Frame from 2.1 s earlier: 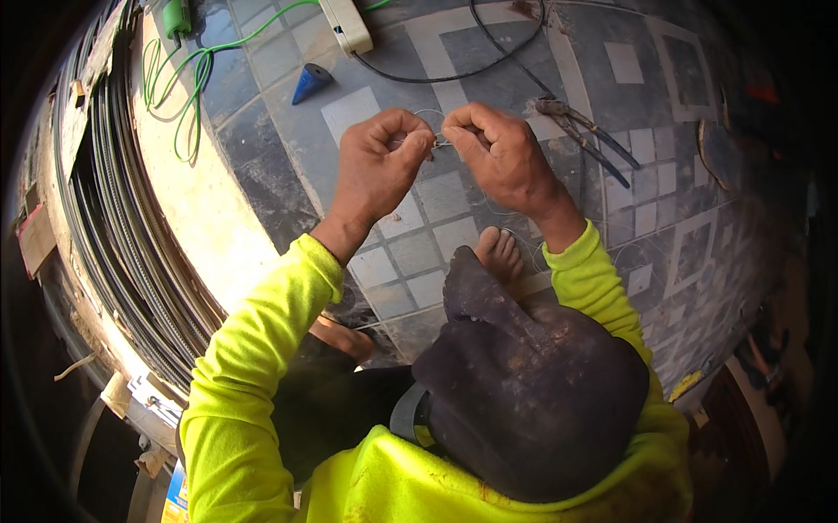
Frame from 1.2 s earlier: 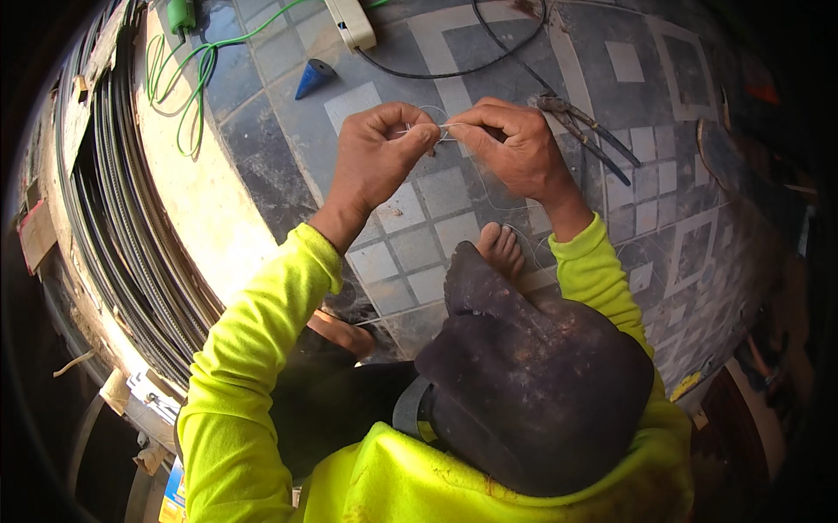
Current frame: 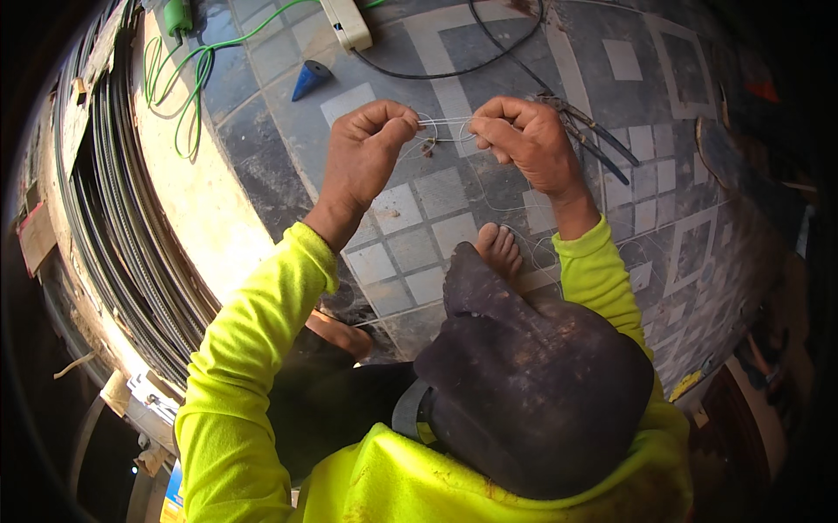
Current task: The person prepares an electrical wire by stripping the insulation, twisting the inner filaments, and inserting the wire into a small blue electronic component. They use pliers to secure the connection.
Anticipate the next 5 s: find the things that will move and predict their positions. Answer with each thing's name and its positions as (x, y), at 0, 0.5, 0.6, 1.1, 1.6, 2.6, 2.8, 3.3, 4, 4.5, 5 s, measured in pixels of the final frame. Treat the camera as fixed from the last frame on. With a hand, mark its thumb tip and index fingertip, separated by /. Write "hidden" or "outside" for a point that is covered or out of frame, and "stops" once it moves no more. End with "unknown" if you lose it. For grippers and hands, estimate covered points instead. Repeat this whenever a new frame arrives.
thin white line with small metal fitting: (444, 123) (438, 135) (442, 137) (467, 135) (472, 134) (480, 131) (458, 137) (469, 127) (448, 130) (462, 134) (465, 119)
left hand: (410, 118)/(418, 124) (398, 115)/(406, 98) (419, 116)/(431, 95) (450, 130)/(449, 140) (456, 135)/(461, 142) (455, 137)/(457, 146) (450, 133)/(453, 141) (451, 123)/(450, 132) (441, 120)/(445, 124) (453, 136)/(448, 134) (451, 122)/(446, 131)
right hand: (479, 125)/(471, 129) (478, 134)/(479, 137) (472, 139)/(476, 139) (488, 138)/(492, 132) (489, 141)/(494, 134) (509, 121)/(506, 117) (474, 134)/(469, 119) (494, 129)/(478, 130) (458, 142)/(462, 136) (478, 128)/(467, 137) (477, 132)/(483, 121)

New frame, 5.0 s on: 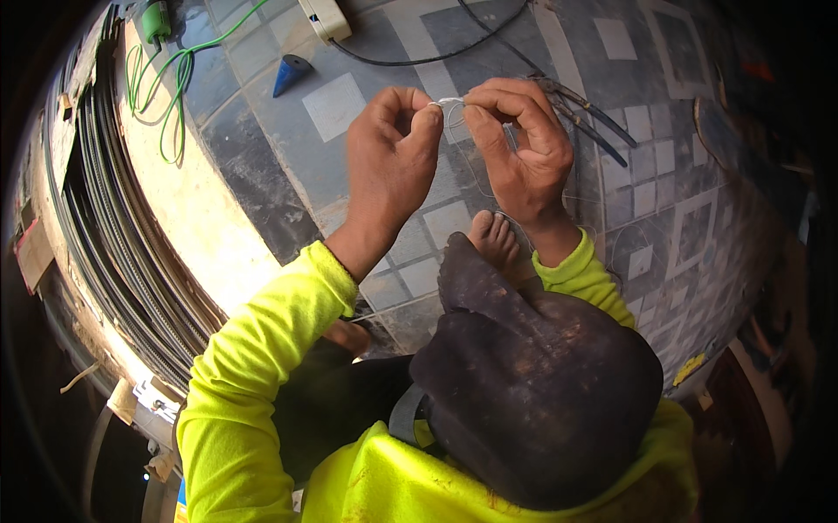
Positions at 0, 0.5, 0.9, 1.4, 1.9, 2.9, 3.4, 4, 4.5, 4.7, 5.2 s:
thin white line with small metal fitting: (448, 103) (442, 91) (432, 102) (441, 117) (445, 118) (436, 105) (428, 120) (426, 117) (425, 123) stops
left hand: (433, 108)/(430, 118) (432, 108)/(431, 118) (431, 102)/(432, 110) (423, 110)/(429, 122) (433, 107)/(435, 115) (433, 110)/(441, 119) (418, 128)/(414, 127) (415, 126)/(415, 124) (410, 122)/(401, 117) (415, 126)/(412, 121) (377, 117)/(381, 121)
right hand: (461, 117)/(466, 105) (458, 116)/(461, 100) (451, 118)/(451, 107) (453, 115)/(463, 113) (460, 120)/(460, 99) (442, 138)/(451, 130) (434, 142)/(439, 131) (436, 128)/(433, 119) (439, 128)/(433, 128) (440, 126)/(429, 130) (450, 126)/(447, 123)

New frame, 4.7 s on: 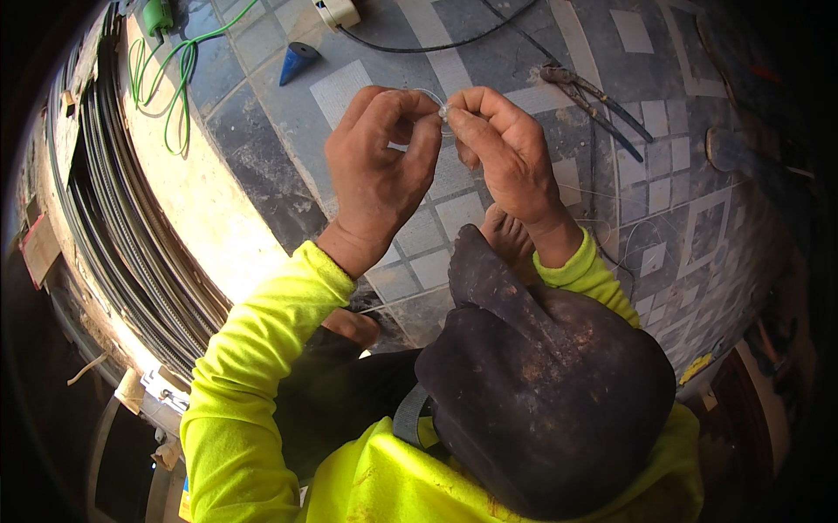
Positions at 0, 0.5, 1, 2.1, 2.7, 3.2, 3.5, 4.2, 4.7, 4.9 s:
left hand: (429, 115)/(426, 109) (389, 104)/(393, 109) (424, 91)/(443, 118) (452, 123)/(458, 138) (447, 102)/(455, 112) (438, 119)/(430, 120) (442, 117)/(441, 125) (434, 119)/(431, 117) (439, 122)/(431, 114) (433, 117)/(427, 111)
right hand: (455, 115)/(444, 119) (466, 115)/(462, 112) (463, 112)/(455, 107) (465, 123)/(465, 111) (457, 133)/(467, 111) (456, 130)/(460, 116) (465, 121)/(464, 110) (457, 122)/(455, 117) (462, 119)/(450, 122) (463, 119)/(448, 118)

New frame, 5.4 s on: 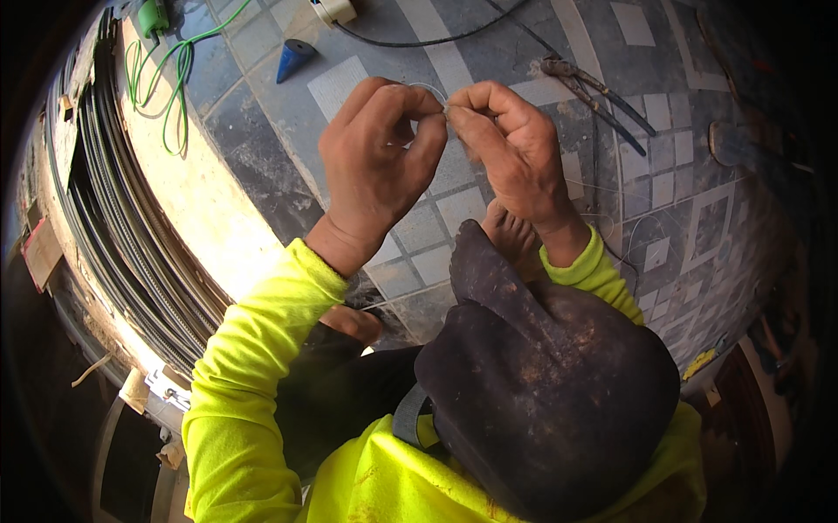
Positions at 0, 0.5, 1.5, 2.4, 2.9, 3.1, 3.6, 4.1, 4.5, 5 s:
thin white line with small metal fitting: (445, 107) (428, 113) (419, 125) (357, 132) (370, 156) (410, 163) (525, 118) (482, 140) (397, 176) (418, 177)
left hand: (432, 116)/(428, 107) (396, 105)/(396, 112) (346, 170)/(337, 169) (187, 212)/(187, 213) (204, 200)/(203, 199) (338, 167)/(335, 117) (395, 149)/(388, 158) (366, 151)/(367, 117) (394, 193)/(400, 87) (417, 187)/(405, 84)
right hand: (456, 115)/(449, 115) (457, 115)/(456, 113) (441, 148)/(437, 129) (440, 119)/(446, 102) (486, 136)/(489, 131) (475, 151)/(478, 146) (722, 138)/(712, 129) (657, 172)/(657, 163) (423, 170)/(394, 148) (419, 187)/(406, 163)

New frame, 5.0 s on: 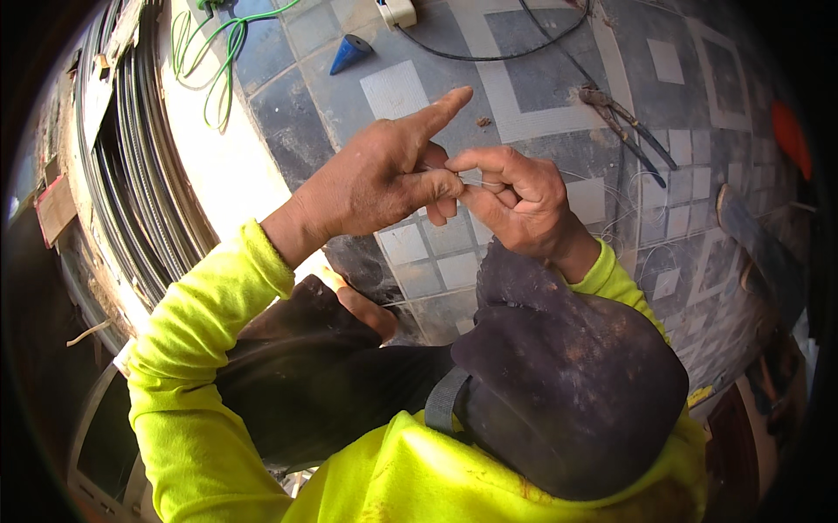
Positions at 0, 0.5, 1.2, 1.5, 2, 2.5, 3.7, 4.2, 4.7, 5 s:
thin white line with small metal fitting: (469, 182) (473, 142) (479, 105) (453, 124) (454, 156) (458, 156) (477, 155) (477, 163) (486, 167) (478, 167)
blue conical plumb bob: (350, 54) (350, 54) (392, 91) (419, 121) (436, 153) (442, 152) (449, 151) (456, 163) stops
left hand: (470, 190)/(464, 95) (452, 115)/(456, 87) (394, 109)/(386, 70) (420, 144)/(421, 86) (425, 173)/(443, 111) (435, 171)/(444, 113) (445, 164)/(449, 113) (445, 173)/(459, 122) stops
right hand: (467, 192)/(460, 168) (479, 150)/(479, 132) (492, 116)/(493, 92) (479, 138)/(472, 111) (479, 161)/(474, 145) (478, 171)/(476, 148) (476, 167)/(485, 146) (475, 186)/(493, 165) (475, 178)/(487, 153) (473, 176)/(484, 155)

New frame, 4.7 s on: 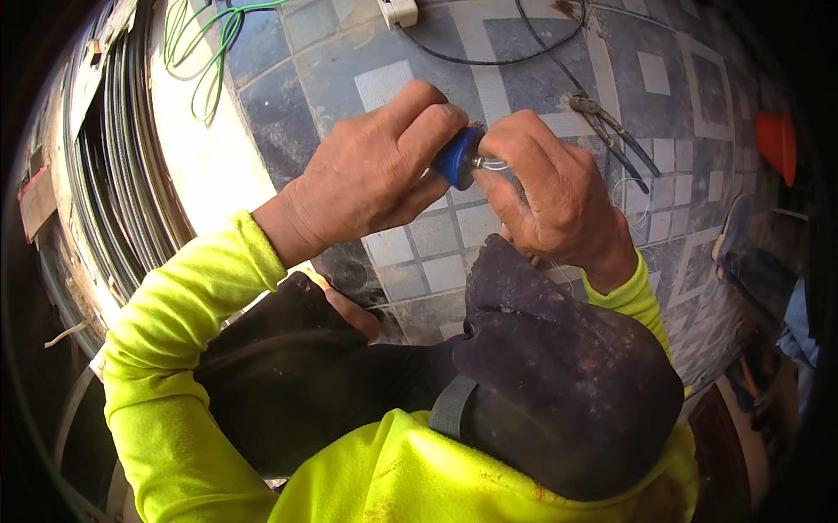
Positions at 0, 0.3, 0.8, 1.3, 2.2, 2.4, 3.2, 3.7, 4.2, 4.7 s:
thin white line with small metal fitting: (487, 163) (480, 163) (478, 163) (468, 157) (458, 164) (461, 162) (432, 132) (389, 161) (390, 188) (381, 196)
blue conical plumb bob: (457, 157) (455, 158) (453, 159) (444, 157) (442, 168) (443, 157) (398, 141) (358, 176) (358, 198) (358, 203)
blue-handled pincer pliers: (610, 133) (610, 133) (610, 133) (610, 133) (610, 133) (610, 133) (629, 140) (565, 211) (500, 148) (480, 152)
left hand: (443, 171)/(462, 120) (442, 172)/(461, 122) (440, 174)/(459, 124) (432, 183)/(443, 130) (431, 191)/(456, 140) (434, 186)/(452, 138) (420, 180)/(409, 151) (395, 221)/(379, 180) (399, 248)/(365, 203) (402, 256)/(370, 208)
right hand: (476, 174)/(489, 150) (474, 172)/(487, 152) (476, 178)/(486, 160) (470, 172)/(481, 163) (457, 181)/(468, 183) (476, 165)/(481, 162) (628, 163)/(632, 154) (573, 268)/(577, 253) (601, 152)/(534, 107) (568, 153)/(509, 109)

